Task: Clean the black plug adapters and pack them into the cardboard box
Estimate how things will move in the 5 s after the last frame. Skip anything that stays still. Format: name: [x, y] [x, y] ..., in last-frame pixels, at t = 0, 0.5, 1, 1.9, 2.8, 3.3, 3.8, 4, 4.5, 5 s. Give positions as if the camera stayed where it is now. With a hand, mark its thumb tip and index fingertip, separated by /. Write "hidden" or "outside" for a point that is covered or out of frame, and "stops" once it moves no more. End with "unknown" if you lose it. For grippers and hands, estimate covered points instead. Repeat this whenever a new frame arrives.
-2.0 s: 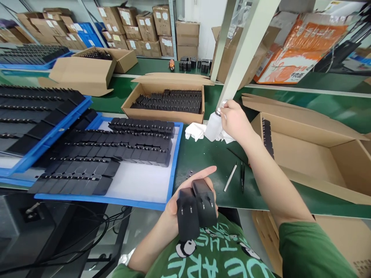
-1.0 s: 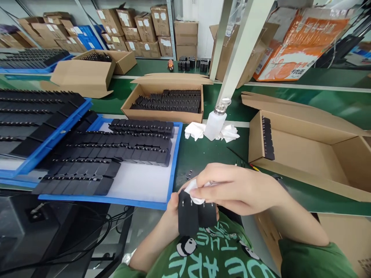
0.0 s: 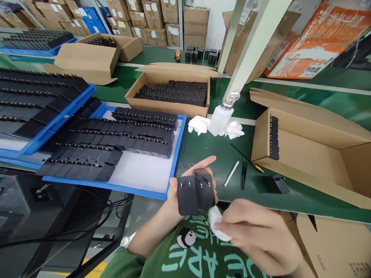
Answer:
pair of black plug adapters: [195, 192] [198, 188] [206, 183] hidden [286, 129] stops
pair of black plug adapters: [193, 170] [193, 170] [193, 170] [193, 170] [189, 173] [189, 175] [192, 181] [193, 179] [190, 176] [193, 172]
white wiping cloth: [217, 222] [216, 192] [217, 168] [217, 168] [217, 168] [207, 166] [225, 153] [216, 164] [219, 163] [214, 194]
left hand: [165, 180]/[207, 161] [170, 174]/[207, 161] [180, 181]/[198, 151] [185, 187]/[181, 156] [168, 161]/[190, 161] [171, 162]/[186, 162] [168, 166]/[188, 166] [174, 166]/[189, 167] [174, 165]/[193, 167] [172, 165]/[187, 163]
right hand: [232, 230]/[211, 223] [217, 215]/[202, 202] [207, 198]/[217, 156] unknown

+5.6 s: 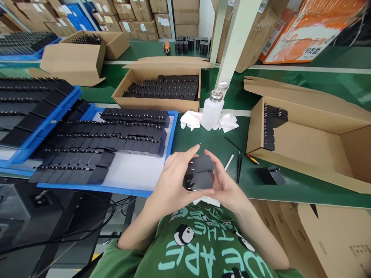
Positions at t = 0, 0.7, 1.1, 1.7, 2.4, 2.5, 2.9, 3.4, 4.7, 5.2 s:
pair of black plug adapters: [199, 173] [196, 182] [195, 186] [198, 191] [197, 190] [195, 189] [197, 191] [193, 186] [200, 202] [199, 193]
white wiping cloth: [208, 201] [221, 190] [218, 182] [218, 192] [217, 205] [217, 207] [217, 207] [210, 208] [230, 193] [224, 208]
left hand: [200, 192]/[194, 149] [199, 206]/[189, 165] [201, 206]/[189, 167] [202, 213]/[190, 172] [200, 205]/[187, 172] [201, 206]/[187, 170] [201, 207]/[189, 172] [200, 203]/[184, 168] [204, 222]/[192, 179] [210, 220]/[193, 173]
right hand: [196, 192]/[195, 154] [214, 191]/[210, 170] [213, 199]/[199, 189] unknown

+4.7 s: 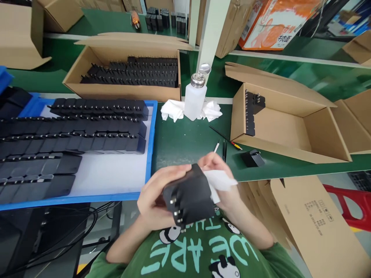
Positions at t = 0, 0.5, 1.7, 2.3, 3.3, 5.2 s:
pair of black plug adapters: [189, 197] [187, 188] [178, 179] [176, 168] [181, 179] [180, 183]
white wiping cloth: [219, 183] [214, 204] [178, 148] stops
black tweezers: [224, 150] [224, 150] [224, 150] [224, 142] [279, 196] [260, 196]
left hand: [195, 216]/[178, 175] [200, 213]/[179, 167] [186, 196]/[164, 161] [186, 189]/[166, 153] [201, 197]/[173, 158] [201, 205]/[171, 161]
right hand: [197, 172]/[203, 171] [203, 189]/[211, 183] [182, 167]/[178, 162] [214, 156]/[201, 152] [253, 201]/[269, 197] [231, 197]/[242, 194]

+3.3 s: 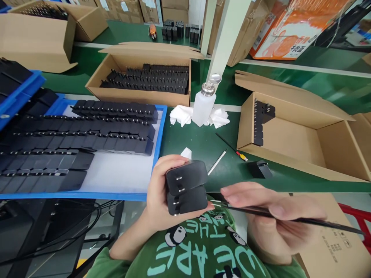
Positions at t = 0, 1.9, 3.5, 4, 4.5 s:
black tweezers: [287, 216] [268, 215] [265, 213] [262, 211] hidden
left hand: [205, 207]/[181, 166] [204, 214]/[179, 169] [202, 215]/[175, 168] [201, 211]/[174, 168] [201, 206]/[174, 167]
right hand: [259, 217]/[277, 216] [236, 211]/[249, 210] [238, 217]/[251, 210] [236, 215]/[249, 210] unknown

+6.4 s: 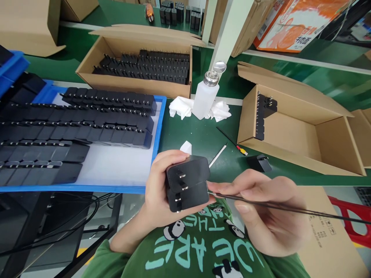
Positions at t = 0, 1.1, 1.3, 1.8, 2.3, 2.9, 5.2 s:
black tweezers: [287, 208] [281, 205] [280, 206] [279, 203] [279, 204] [281, 211] [266, 210]
right hand: [232, 204]/[238, 199] [229, 201]/[233, 194] [229, 203]/[232, 196] [226, 200]/[231, 190] [225, 205]/[232, 195] [226, 207]/[233, 202] [233, 191]/[222, 207]

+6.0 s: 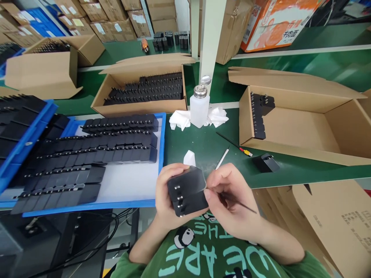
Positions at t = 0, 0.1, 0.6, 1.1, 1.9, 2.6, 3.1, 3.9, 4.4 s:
pair of black plug adapters: [188, 191] [189, 192] [189, 191] [196, 198] [199, 198] [202, 201] [202, 202] stops
black tweezers: [237, 201] [237, 210] [237, 213] [236, 213] [254, 252] [261, 256] [258, 257] [257, 257] [264, 211]
left hand: [206, 209]/[176, 174] [206, 212]/[176, 174] [205, 211]/[177, 174] [212, 221]/[184, 179] [215, 215]/[190, 176] [223, 227]/[194, 178] [222, 227]/[196, 180] [220, 227]/[194, 179] [216, 217]/[192, 180]
right hand: [200, 194]/[209, 191] [202, 196]/[209, 196] [202, 204]/[208, 205] [195, 201]/[208, 185] [221, 209]/[215, 216] [224, 206]/[221, 219] [222, 209]/[220, 229] [224, 209]/[223, 231] [214, 213]/[222, 214]

